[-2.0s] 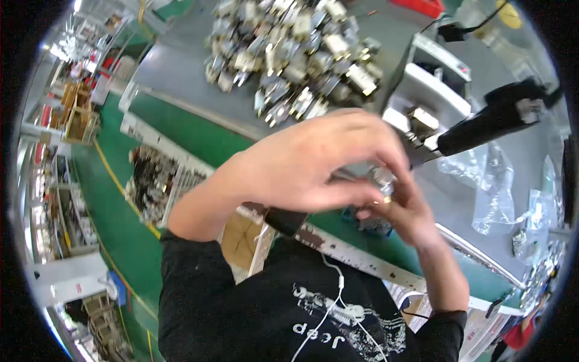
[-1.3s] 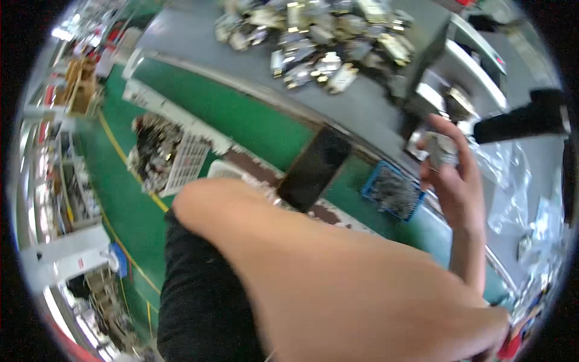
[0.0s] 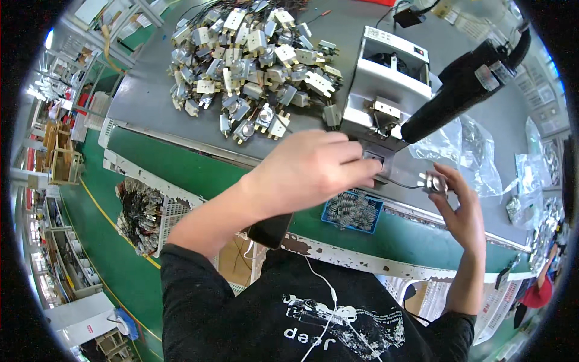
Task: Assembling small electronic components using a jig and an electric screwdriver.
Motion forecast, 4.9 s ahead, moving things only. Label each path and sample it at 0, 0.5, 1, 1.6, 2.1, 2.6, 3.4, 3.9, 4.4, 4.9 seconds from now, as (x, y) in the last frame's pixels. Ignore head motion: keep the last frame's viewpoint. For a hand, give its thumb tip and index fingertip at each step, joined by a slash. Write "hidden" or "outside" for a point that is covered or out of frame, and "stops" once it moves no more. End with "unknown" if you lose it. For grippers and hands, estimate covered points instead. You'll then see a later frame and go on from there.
black electric screwdriver: (457, 93) (457, 93) (457, 93) (478, 130) (469, 144) (457, 128) (447, 128) (452, 133) (486, 147) (458, 116)
metal thermostat switch with wire: (434, 184) (385, 159) (374, 159) (378, 162) (374, 162) (375, 162) (376, 163) (377, 163) (374, 159) (374, 159)
left hand: (353, 187)/(378, 164) (298, 149)/(298, 140) (350, 167)/(361, 156) (367, 168)/(376, 159) (369, 170)/(374, 159) (368, 169)/(374, 160) (368, 171)/(375, 161) (367, 171)/(375, 161) (386, 88)/(388, 78) (367, 169)/(369, 154)
right hand: (435, 203)/(434, 170) (388, 174)/(389, 152) (383, 170)/(382, 156) (481, 109)/(482, 68) (463, 120)/(472, 74) (424, 113)/(472, 75) (404, 120)/(457, 68) (411, 137)/(458, 62) (481, 118)/(515, 80) (419, 99)/(475, 63)

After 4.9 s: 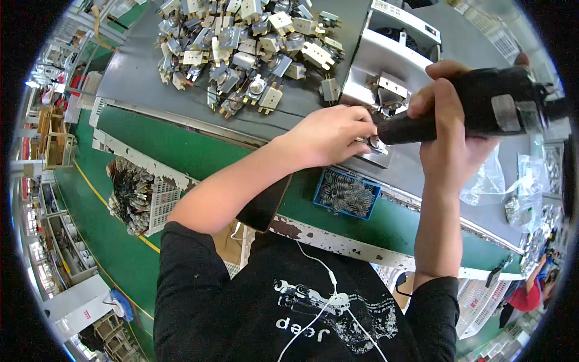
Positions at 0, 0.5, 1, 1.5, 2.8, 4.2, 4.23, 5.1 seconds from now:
black electric screwdriver: (470, 107) (446, 98) (442, 111) (438, 94) (473, 76) stops
metal thermostat switch with wire: (374, 142) (372, 144) (370, 146) (373, 146) (356, 154) stops
left hand: (365, 152)/(368, 136) (364, 151)/(363, 135) (365, 152)/(364, 135) (364, 153)/(361, 136) (341, 163)/(350, 147) (339, 163)/(353, 145) (340, 163)/(353, 146) (344, 166)/(356, 148)
right hand: (434, 81)/(497, 53) (398, 87)/(469, 38) (389, 92)/(471, 49) (374, 105)/(434, 23) (402, 145)/(402, 133) (481, 195)/(479, 189) (480, 191)/(480, 183) (470, 161)/(477, 150)

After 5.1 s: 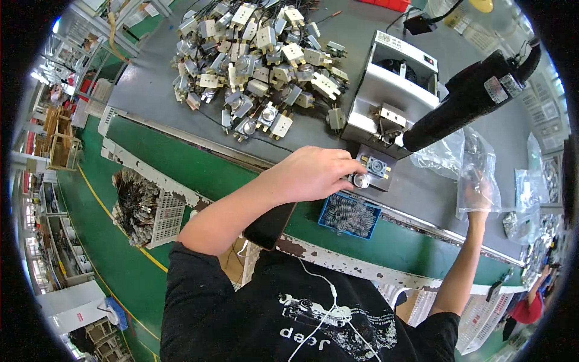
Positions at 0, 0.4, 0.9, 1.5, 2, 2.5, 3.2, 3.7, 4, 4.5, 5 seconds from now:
black electric screwdriver: (466, 100) (466, 100) (466, 100) (466, 100) (466, 100) (466, 100) (470, 134) (478, 138) (471, 152) (459, 143) (455, 143)
metal thermostat switch with wire: (361, 179) (360, 178) (358, 183) (362, 176) (359, 173) (372, 168) stops
left hand: (348, 188)/(359, 172) (348, 189)/(359, 171) (343, 192)/(359, 175) (348, 184)/(364, 166) (346, 182)/(361, 164) (354, 175)/(366, 157) (362, 172)/(376, 153) (372, 172)/(377, 156) (369, 174)/(375, 159) (366, 176)/(370, 161) (369, 176)/(366, 163)
right hand: (469, 180)/(475, 170) (470, 178)/(477, 167) (477, 207)/(478, 202) (387, 171)/(389, 160) (385, 171)/(382, 165) (458, 143)/(501, 139) (460, 119)/(484, 68) (549, 182)/(489, 72) (498, 127)/(477, 81) (440, 121)/(500, 91) (437, 115)/(493, 90)

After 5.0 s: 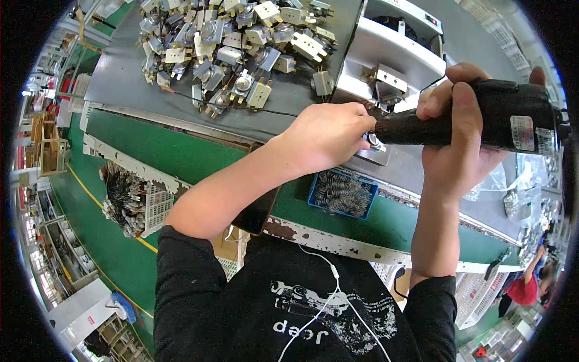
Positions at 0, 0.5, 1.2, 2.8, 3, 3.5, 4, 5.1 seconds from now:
black electric screwdriver: (472, 118) (465, 114) (468, 124) (449, 87) (445, 83) (491, 87) (483, 73) (472, 68)
left hand: (365, 147)/(360, 132) (368, 146)/(361, 135) (368, 147)/(367, 134) (362, 147)/(360, 129) (360, 148)/(359, 131) (365, 149)/(375, 135) stops
right hand: (454, 82)/(515, 63) (438, 79)/(504, 52) (460, 94)/(525, 78) (389, 77)/(472, 20) (396, 73)/(458, 15) (495, 30)/(501, 23) (459, 28)/(483, 19) (440, 34)/(467, 25)

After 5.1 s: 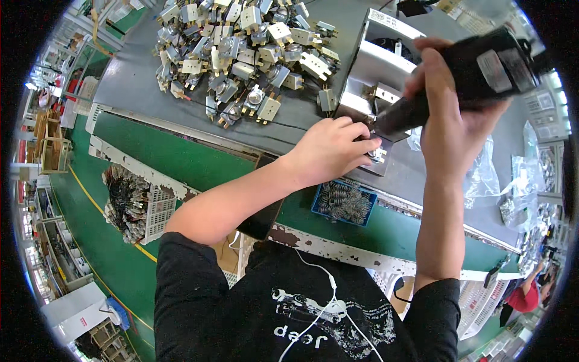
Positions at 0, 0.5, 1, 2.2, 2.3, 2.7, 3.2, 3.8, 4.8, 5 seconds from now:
black electric screwdriver: (460, 83) (468, 126) (462, 130) (465, 108) (467, 111) (463, 110) (479, 72) stops
metal thermostat switch with wire: (375, 154) (376, 154) (376, 154) (377, 167) (376, 173) (121, 187) hidden hidden hidden hidden
metal thermostat switch with wire: hidden hidden hidden hidden hidden hidden hidden (249, 35) (382, 149) (369, 146)
left hand: (366, 162)/(375, 147) (370, 161)/(375, 144) (368, 161)/(374, 145) (361, 174)/(376, 163) (356, 179)/(371, 166) (135, 197)/(127, 191) (147, 175)/(134, 170) (270, 45)/(254, 24) (330, 147)/(336, 135) (335, 148)/(332, 140)
right hand: (430, 56)/(454, 45) (444, 100)/(496, 71) (431, 109)/(492, 71) (452, 92)/(489, 57) (452, 91)/(485, 64) (477, 105)/(531, 105) (476, 133)/(518, 122) (387, 150)/(384, 118) (382, 163)/(384, 142) (379, 163)/(379, 145)

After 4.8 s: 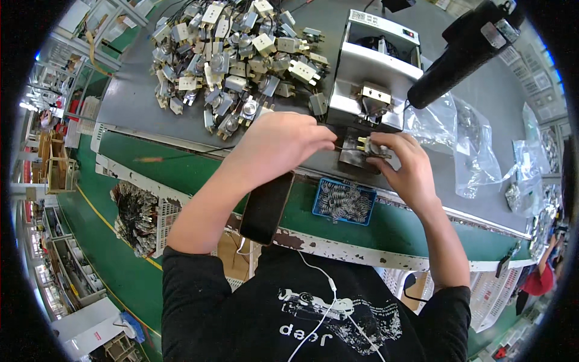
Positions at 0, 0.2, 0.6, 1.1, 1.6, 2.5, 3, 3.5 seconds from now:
black electric screwdriver: (461, 59) (461, 59) (461, 59) (461, 59) (469, 108) (448, 113) (443, 110) (438, 108)
metal thermostat switch with wire: (375, 148) (363, 146) (362, 149) (371, 151) stops
left hand: (324, 150)/(329, 138) (330, 150)/(326, 143) (331, 152)/(330, 145) (355, 162)/(367, 149) (359, 160)/(369, 148) stops
right hand: (377, 161)/(377, 140) (375, 161)/(372, 144) (375, 162)/(370, 149) (471, 84)/(502, 64) (530, 116)/(472, 34) (411, 94)/(468, 57) (409, 111)/(407, 97) (397, 116)/(400, 79)

